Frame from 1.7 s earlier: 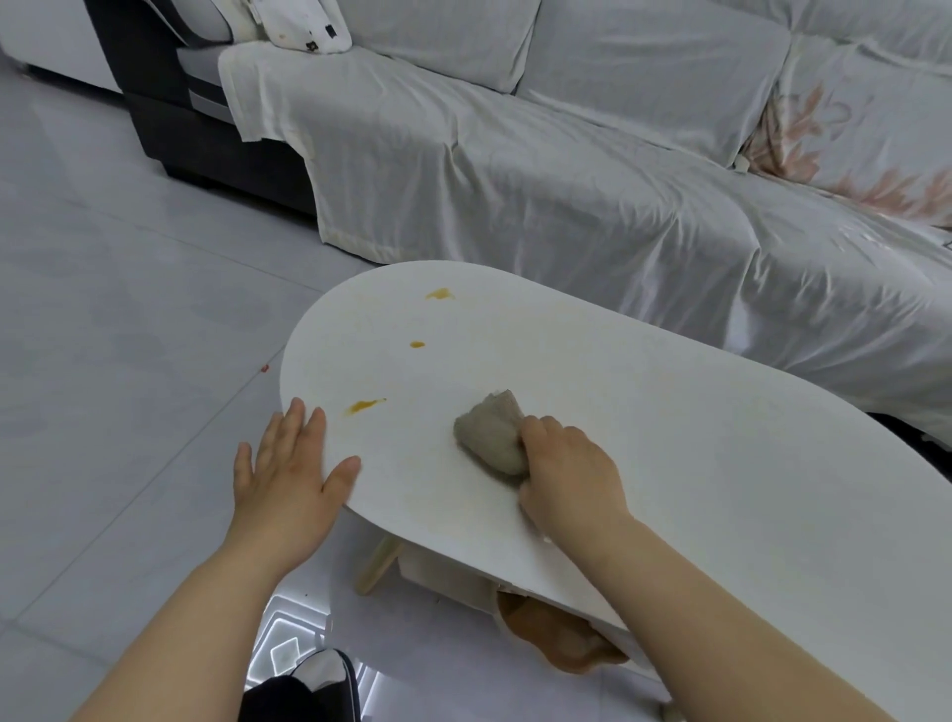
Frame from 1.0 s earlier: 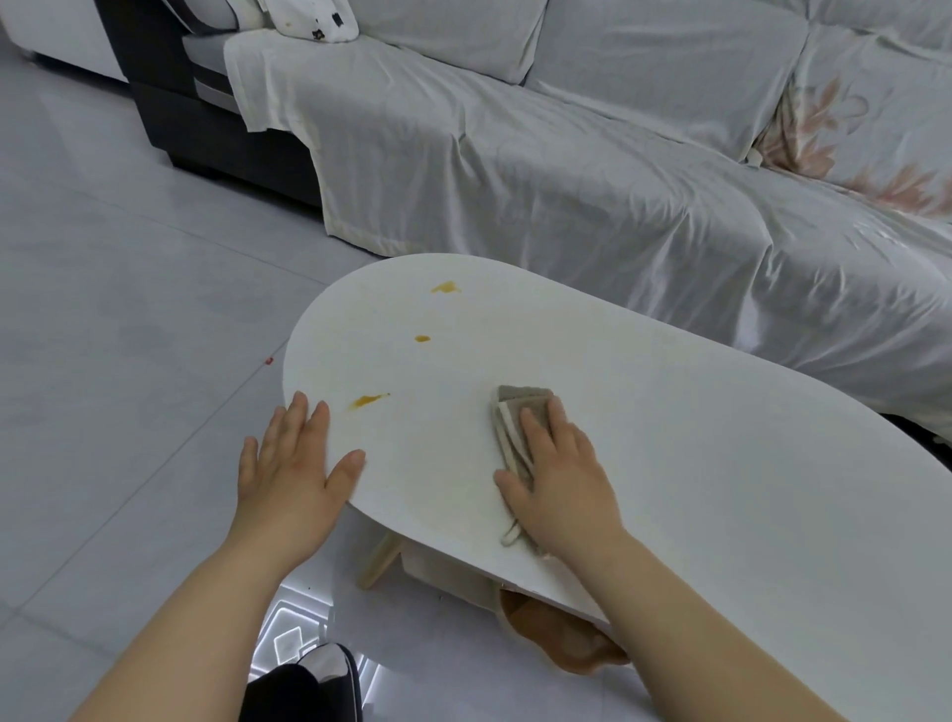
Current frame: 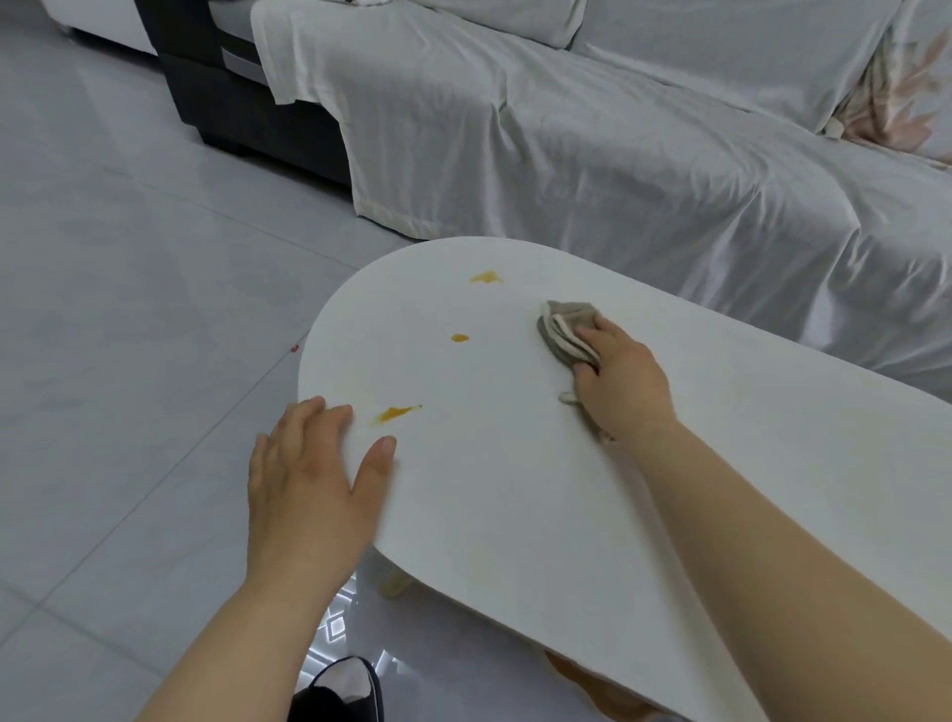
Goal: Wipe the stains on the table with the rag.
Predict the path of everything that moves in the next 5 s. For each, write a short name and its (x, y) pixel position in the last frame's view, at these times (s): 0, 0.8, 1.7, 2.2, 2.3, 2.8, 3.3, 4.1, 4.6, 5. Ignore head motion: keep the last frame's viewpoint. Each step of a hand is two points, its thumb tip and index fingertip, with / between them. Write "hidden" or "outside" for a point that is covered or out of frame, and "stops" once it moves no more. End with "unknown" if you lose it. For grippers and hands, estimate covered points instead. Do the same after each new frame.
beige folded rag: (571, 336) (427, 270) (462, 276) (536, 304) (498, 310) (382, 356) (373, 464) (401, 284) (555, 311) (576, 488)
left hand: (378, 436)/(339, 396) (405, 435)/(328, 370) (395, 436)/(308, 367) (347, 437)/(285, 380) (329, 439)/(301, 394) (312, 448)/(293, 384) (302, 461)/(301, 388) (348, 434)/(330, 358) (362, 437)/(353, 369) (366, 439)/(370, 386)
right hand: (582, 359)/(570, 317) (458, 291)/(430, 267) (474, 306)/(457, 276) (554, 335)/(534, 298) (516, 345)/(494, 304) (410, 392)/(373, 343) (418, 520)/(370, 468) (438, 311)/(404, 277) (567, 350)/(551, 300) (629, 571)/(574, 500)

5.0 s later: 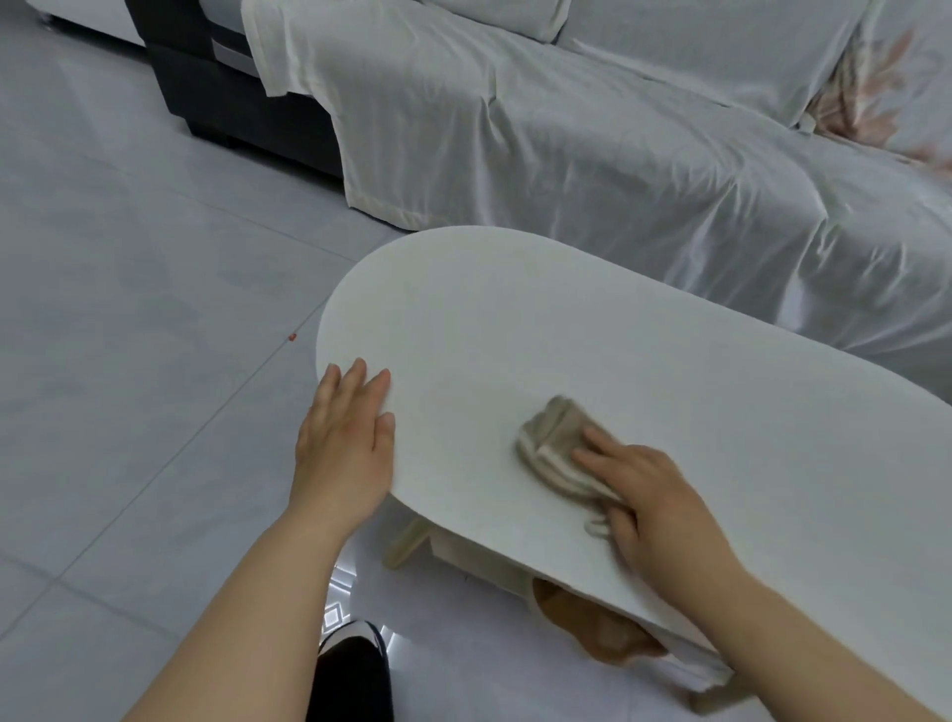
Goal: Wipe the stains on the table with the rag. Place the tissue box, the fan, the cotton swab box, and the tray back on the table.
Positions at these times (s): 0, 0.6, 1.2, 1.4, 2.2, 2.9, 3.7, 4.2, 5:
beige folded rag: (564, 448) (687, 505) (613, 498) (739, 528) outside outside outside stops
dark green tissue box: hidden hidden hidden hidden hidden (743, 677) (743, 677) (695, 649) outside
left hand: (377, 404)/(378, 359) (388, 410)/(381, 375) (494, 442)/(477, 396) (674, 515)/(663, 456) (662, 531)/(649, 477) (664, 545)/(655, 502) (652, 669)/(639, 629) (656, 588)/(626, 562) outside
right hand: (609, 511)/(561, 453) (713, 571)/(706, 494) (635, 573)/(647, 489) (783, 603)/(788, 521) outside outside outside/(753, 713) (719, 655)/(703, 637) outside

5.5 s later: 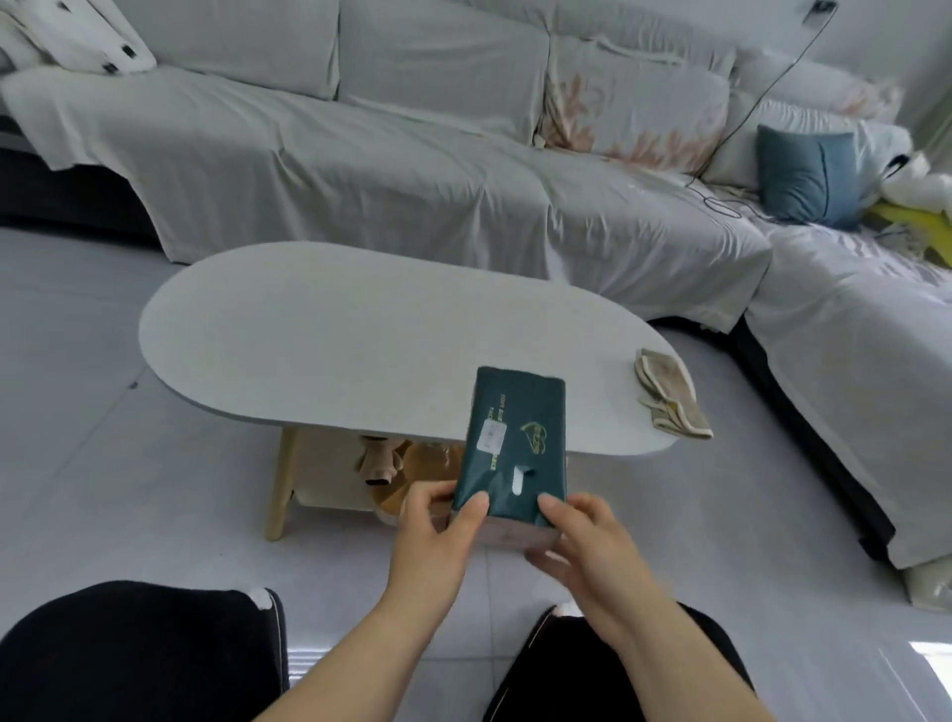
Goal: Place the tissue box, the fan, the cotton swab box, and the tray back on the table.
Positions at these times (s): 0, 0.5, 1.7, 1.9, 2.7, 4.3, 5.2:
dark green tissue box: (513, 451) (491, 330) (545, 325) stops
pale green cotton swab box: hidden hidden hidden hidden hidden (428, 425) (435, 469)
left hand: (480, 490)/(468, 486) (469, 337)/(456, 343) (524, 330)/(521, 322) (508, 354)/(512, 344) (366, 488)/(344, 476) (375, 487)/(367, 491) (383, 490)/(367, 492)
right hand: (532, 498)/(545, 502) (511, 341)/(516, 355) (571, 328)/(565, 341) (574, 343)/(570, 346) (418, 528)/(419, 480) (404, 430)/(421, 432) (410, 475)/(432, 469)

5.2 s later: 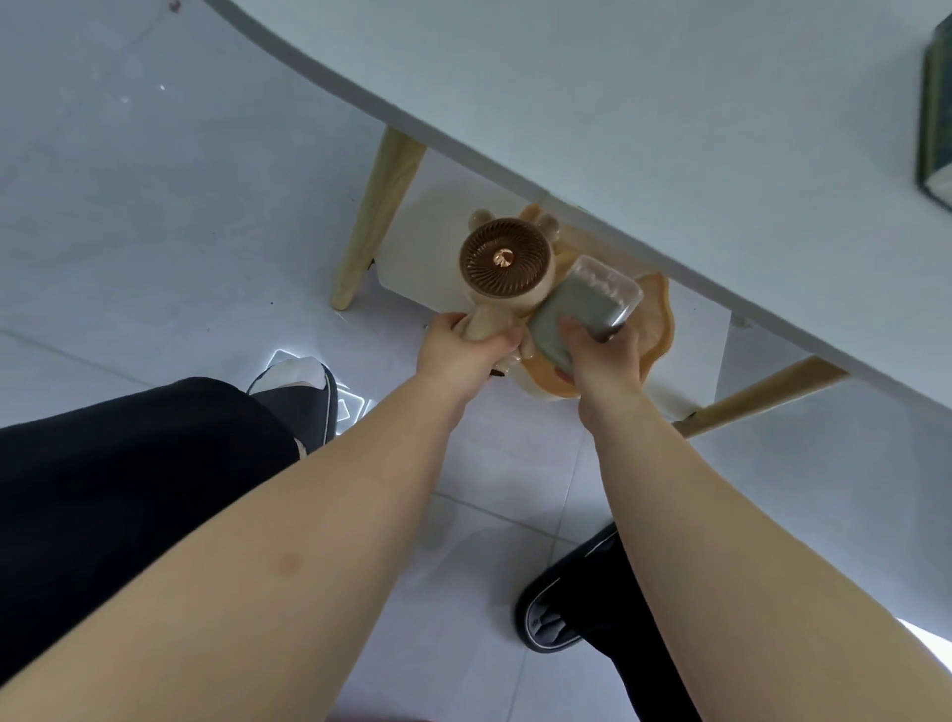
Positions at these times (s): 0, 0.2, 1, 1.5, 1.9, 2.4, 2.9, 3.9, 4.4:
beige bear-shaped fan: (504, 278) (518, 297) hidden outside outside outside outside outside outside
pale green cotton swab box: (585, 311) (605, 340) outside outside outside outside outside stops
amber flower-shaped lidded tray: (595, 298) (595, 298) (595, 298) (595, 298) (595, 298) (595, 298) (595, 298) (595, 298) (581, 316)
left hand: (520, 327)/(488, 314) (531, 353)/(517, 354) unknown
right hand: (563, 315)/(592, 314) (580, 343)/(600, 332) outside outside outside outside outside (638, 427)/(596, 434) (603, 391)/(594, 411)

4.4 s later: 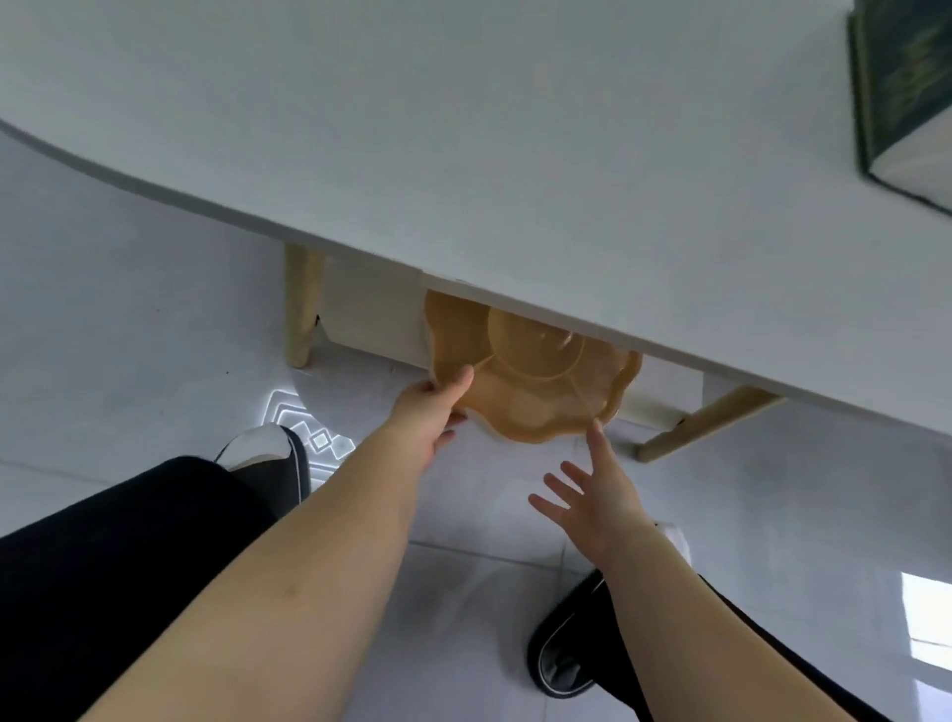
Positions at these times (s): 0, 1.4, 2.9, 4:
dark green tissue box: (907, 97) (907, 97) (907, 97) outside
amber flower-shaped lidded tray: (531, 357) hidden outside outside

